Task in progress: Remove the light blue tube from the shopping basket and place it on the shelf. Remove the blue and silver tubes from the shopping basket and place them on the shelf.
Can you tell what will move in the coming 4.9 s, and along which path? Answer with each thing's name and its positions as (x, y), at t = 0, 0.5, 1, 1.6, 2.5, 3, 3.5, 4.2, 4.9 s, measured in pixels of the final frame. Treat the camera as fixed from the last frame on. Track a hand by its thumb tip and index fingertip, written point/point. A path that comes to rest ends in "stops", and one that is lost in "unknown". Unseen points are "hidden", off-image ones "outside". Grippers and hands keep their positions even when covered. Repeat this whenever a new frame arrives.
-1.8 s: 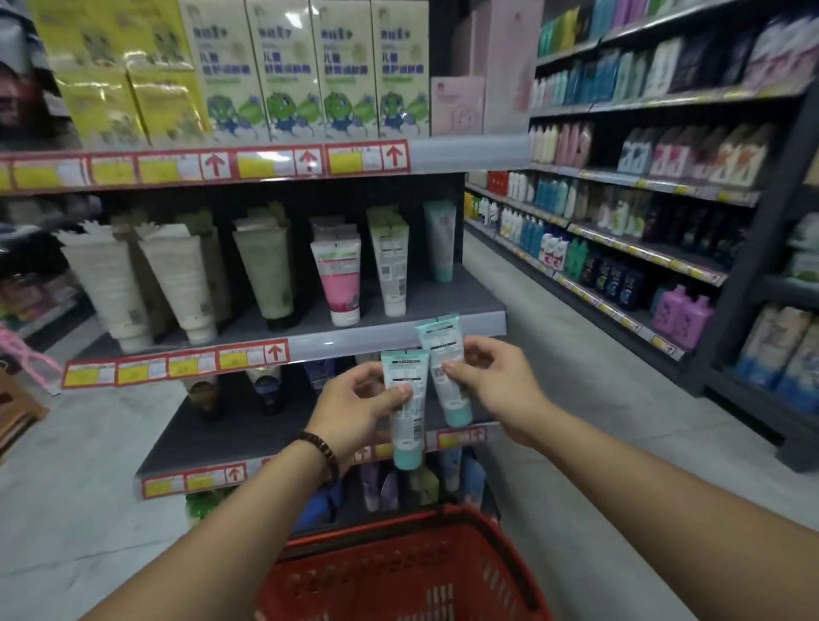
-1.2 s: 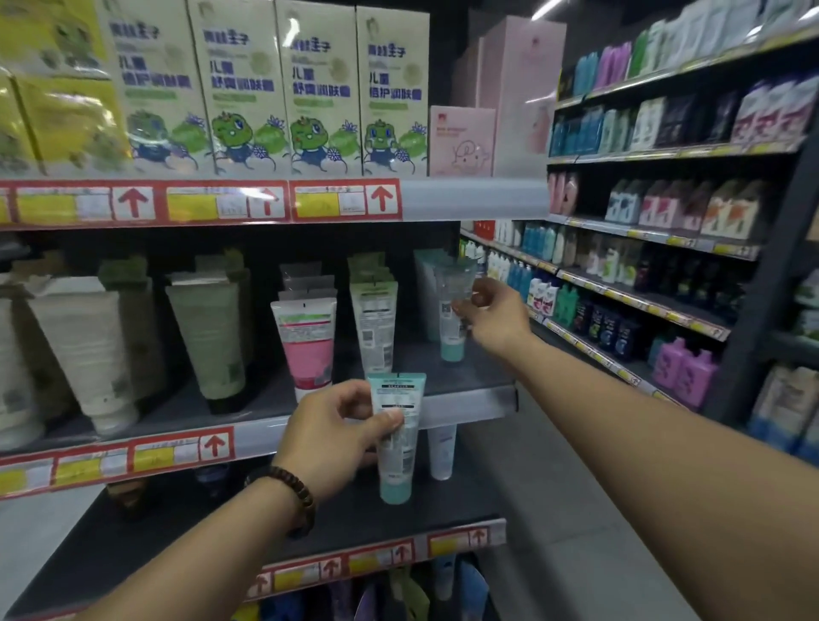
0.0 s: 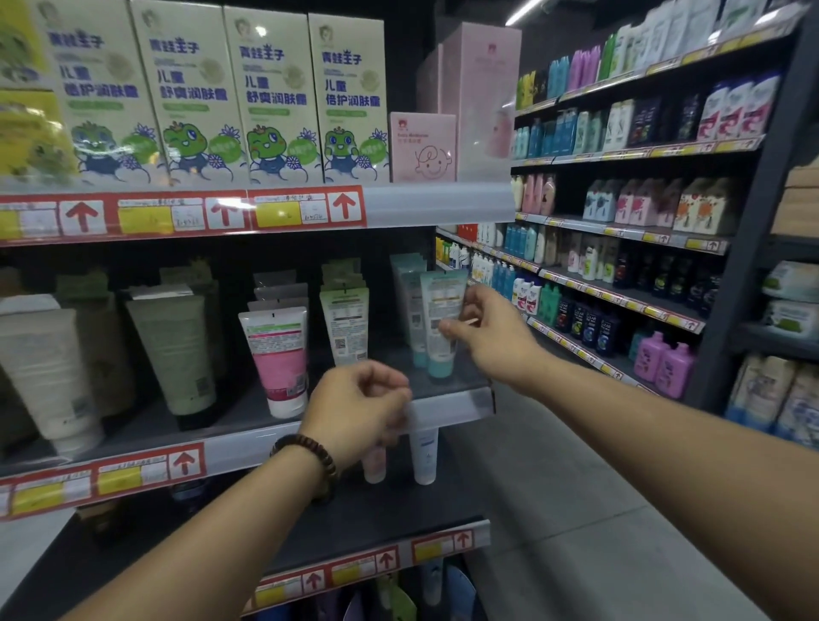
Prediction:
light blue tube with teal cap: (442, 323) (427, 332) (428, 341) stops
left hand: (406, 388)/(403, 383) (392, 455)/(392, 461) (391, 482)/(393, 491) outside outside outside outside outside outside
right hand: (444, 321)/(448, 303) (432, 326)/(436, 314) (442, 329)/(460, 317) outside outside outside outside outside outside

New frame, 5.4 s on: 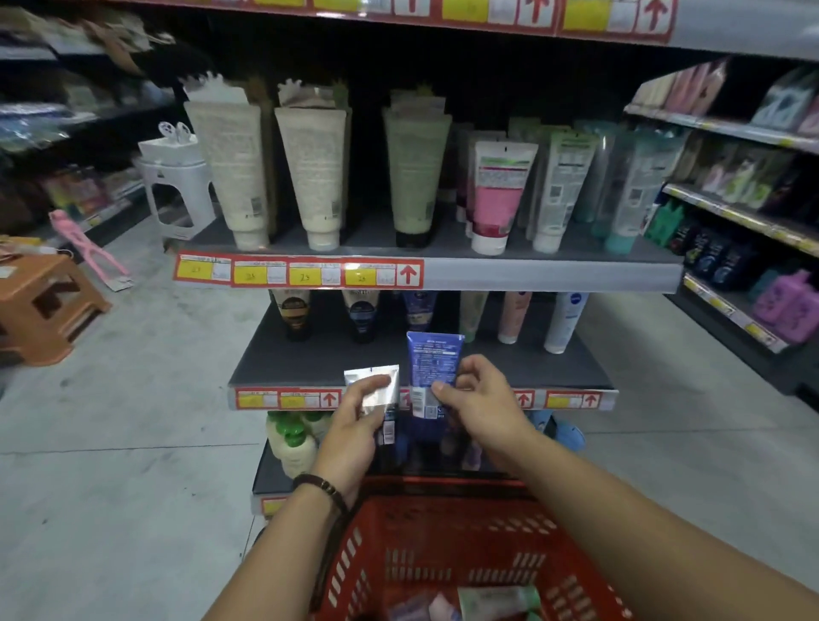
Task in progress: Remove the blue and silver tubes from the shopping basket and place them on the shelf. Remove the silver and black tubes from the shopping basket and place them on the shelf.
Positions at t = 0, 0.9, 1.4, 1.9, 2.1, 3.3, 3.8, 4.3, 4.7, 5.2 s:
dark blue tube: (431, 382) (426, 327) stops
silver and black tube with blue logo: (377, 401) (375, 398) (372, 377) (363, 332) (362, 329) (363, 322) stops
silver and black tube with blue logo: (409, 608) (409, 608) (409, 608) (409, 608) (409, 608) outside outside (455, 575) (440, 539) (434, 480)
silver and black tube with orange label: hidden hidden hidden hidden hidden outside outside outside (409, 544) (342, 466)
left hand: (385, 404)/(388, 371) (369, 389)/(361, 374) (355, 375)/(344, 364) (344, 416)/(341, 429) (346, 428)/(335, 442) outside outside (466, 591)/(450, 592) (454, 583)/(427, 559) (376, 501)/(322, 469)
right hand: (436, 384)/(447, 377) (436, 331)/(445, 321) (375, 380)/(377, 365) (369, 337)/(375, 321) (371, 338)/(377, 323) outside outside outside (445, 560)/(442, 562) (446, 479)/(439, 472)

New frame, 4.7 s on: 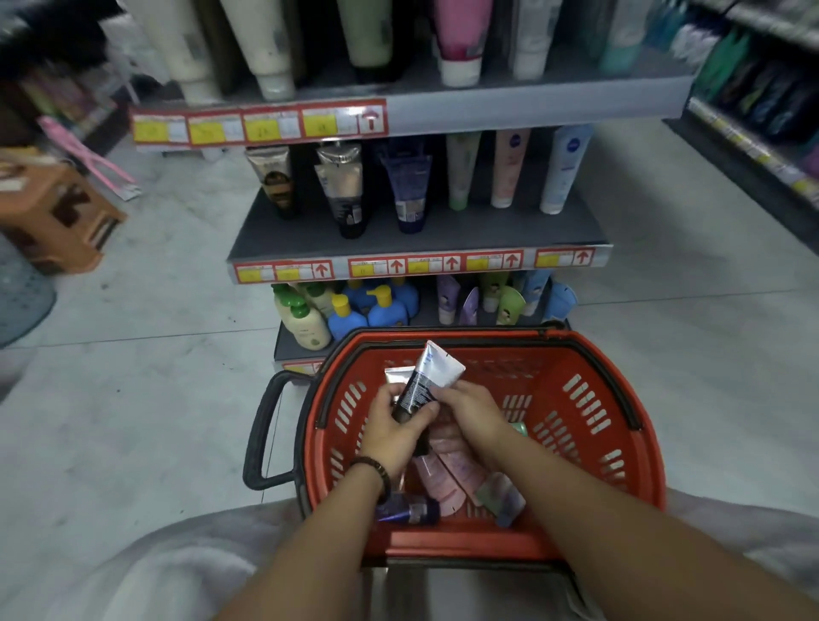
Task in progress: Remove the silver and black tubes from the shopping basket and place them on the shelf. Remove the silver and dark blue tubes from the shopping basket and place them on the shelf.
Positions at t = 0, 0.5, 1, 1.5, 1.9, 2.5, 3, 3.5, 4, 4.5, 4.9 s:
silver and black tube with blue logo: (427, 382) (413, 331) (382, 258) (364, 212) (350, 214) stops
silver and black tube with orange label: (402, 388) (330, 321) (296, 277) (270, 201) (273, 205) (276, 203) (269, 190) stops
silver and black tube with orange label: (382, 461) (382, 461) (382, 461) (382, 461) (382, 461) (382, 461) (382, 461) (391, 454) (401, 447) (412, 440) (410, 416)
dark blue tube: (407, 511) (407, 511) (407, 511) (407, 511) (407, 511) (407, 511) (407, 511) (407, 511) (399, 515) (433, 478) (470, 431)
left hand: (437, 412)/(416, 396) (358, 344)/(309, 321) (284, 275)/(290, 269) (258, 195)/(252, 184) (260, 200)/(257, 190) (257, 200)/(240, 192) (356, 327)/(353, 339) (393, 454)/(401, 439) (394, 458)/(392, 450) (388, 464)/(396, 446) (414, 419)/(418, 397)
right hand: (428, 393)/(427, 397) (423, 326)/(417, 321) (384, 253)/(387, 251) (370, 210)/(368, 201) (362, 211)/(357, 195) (362, 222)/(372, 201) (401, 359)/(404, 366) (432, 491)/(434, 488) (409, 524)/(413, 500) (439, 491)/(432, 473) (469, 437)/(465, 426)

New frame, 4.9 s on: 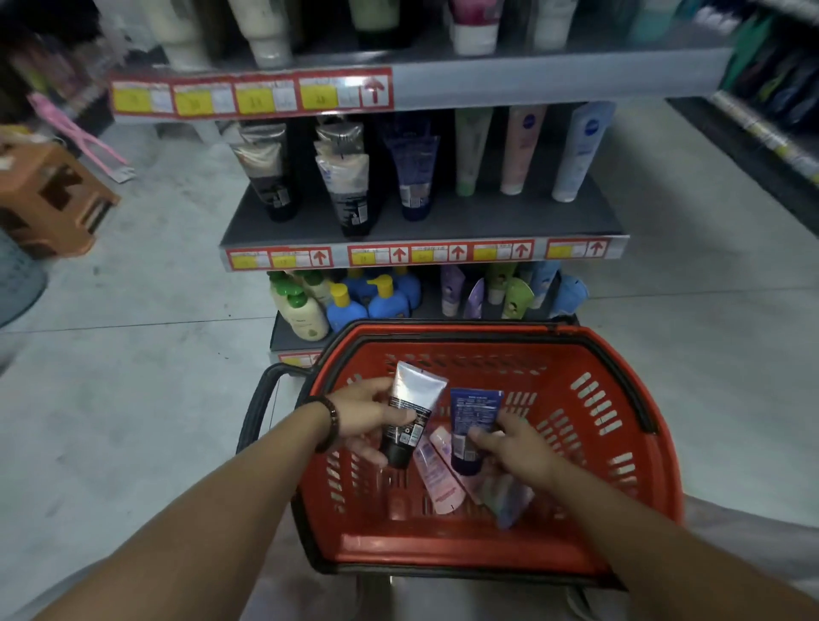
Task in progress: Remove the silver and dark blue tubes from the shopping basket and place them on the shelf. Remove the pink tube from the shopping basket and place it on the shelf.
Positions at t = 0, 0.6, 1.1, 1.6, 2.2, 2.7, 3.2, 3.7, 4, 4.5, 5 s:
silver and black tube with orange label: (411, 414) (294, 278) (246, 184) (261, 204) (261, 202) stops
dark blue tube: (472, 429) (458, 270) (435, 198) (424, 201) (424, 202) (406, 201) stops
pink tube with white cap: (449, 451) (449, 451) (449, 451) (449, 451) (449, 451) (449, 451) (449, 451) (455, 452) (454, 453) (462, 430) (489, 380)
pink tube with white cap: (436, 476) (436, 476) (436, 476) (436, 476) (436, 476) (436, 476) (436, 476) (441, 484) (438, 486) (429, 474) (445, 432)
left hand: (415, 417)/(419, 394) (291, 273)/(283, 252) (242, 184)/(224, 165) (253, 197)/(238, 181) (243, 204)/(226, 190) (340, 313)/(335, 323) (421, 466)/(423, 448) (436, 457)/(446, 454) (435, 458)/(443, 449) (423, 462)/(430, 455) (433, 437)/(437, 424)
right hand: (472, 435)/(468, 424) (463, 264)/(460, 246) (436, 191)/(438, 166) (427, 193)/(425, 173) (439, 201)/(446, 198) (470, 330)/(479, 343) (481, 459)/(485, 464) (470, 471)/(478, 453) (470, 468)/(478, 449) (472, 431)/(472, 423) (490, 375)/(495, 366)

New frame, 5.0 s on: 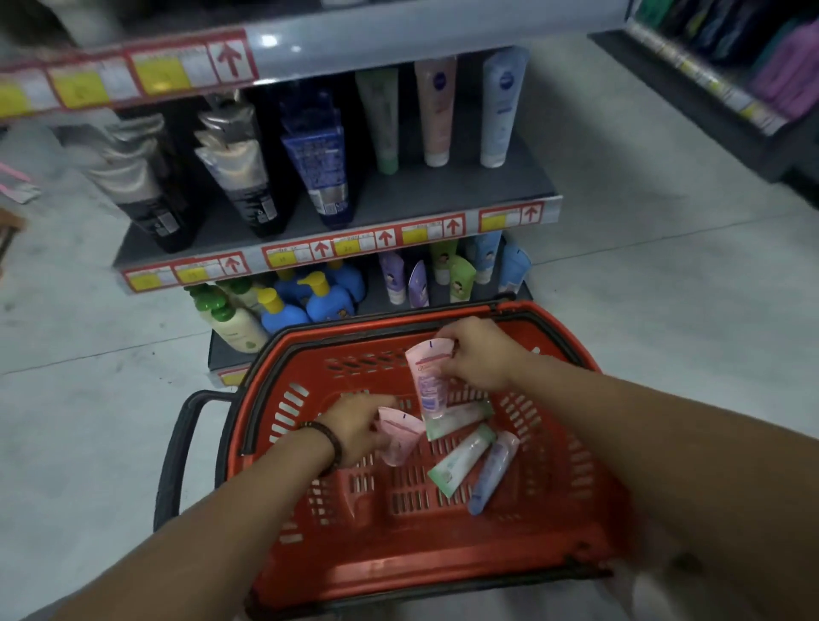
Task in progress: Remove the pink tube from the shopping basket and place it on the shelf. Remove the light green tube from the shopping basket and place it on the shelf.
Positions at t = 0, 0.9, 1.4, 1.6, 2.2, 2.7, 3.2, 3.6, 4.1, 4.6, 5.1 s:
pink tube with white cap: (431, 375) (450, 140) (449, 133) (448, 132) (435, 99) stops
pink tube with white cap: (398, 434) (428, 315) (410, 274) (406, 265) (421, 257) (464, 157) (462, 163) (464, 157) stops
light green tube: (461, 460) (461, 460) (461, 460) (461, 460) (461, 460) (461, 460) (461, 460) (461, 460) (461, 452) (465, 471) (446, 436)
left hand: (387, 441)/(388, 428) (426, 304)/(431, 278) (408, 261)/(404, 246) (404, 253)/(400, 235) (408, 248)/(413, 218) (418, 352)/(414, 351) (422, 358)/(418, 350) (413, 423)/(408, 423) (457, 472)/(442, 464) (459, 484)/(450, 478) (431, 443)/(440, 436)
right hand: (436, 368)/(440, 357) (458, 109)/(461, 102) (459, 99)/(452, 101) (456, 123)/(459, 134) (430, 248)/(422, 229) (468, 144)/(470, 132) (467, 154)/(474, 137) (448, 345)/(452, 346) (474, 419)/(472, 402) (476, 425)/(474, 412) (467, 432)/(466, 408)

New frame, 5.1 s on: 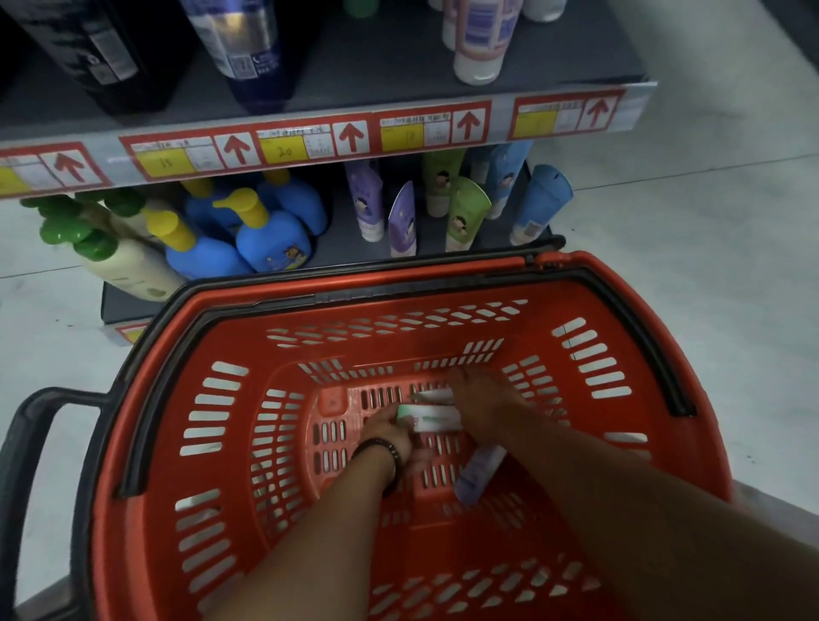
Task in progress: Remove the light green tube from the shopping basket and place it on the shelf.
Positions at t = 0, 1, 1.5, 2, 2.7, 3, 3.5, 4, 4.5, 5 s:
light green tube: (438, 396) (458, 405) (380, 11) outside outside hidden hidden hidden hidden hidden
light green tube: (429, 417) (386, 400) (291, 359) (264, 287) (252, 216) (236, 208) (266, 117) outside outside outside
left hand: (408, 418)/(419, 409) (389, 357)/(387, 340) (315, 301)/(296, 306) (278, 222)/(276, 236) (245, 156)/(251, 168) (224, 145)/(227, 159) (225, 117)/(160, 7) (300, 247)/(303, 251) (324, 324)/(303, 329) (372, 451)/(359, 431)
right hand: (454, 410)/(454, 377) (444, 373)/(442, 362) (412, 38)/(432, 32) outside outside outside (327, 120)/(312, 88) outside outside (479, 452)/(483, 438)

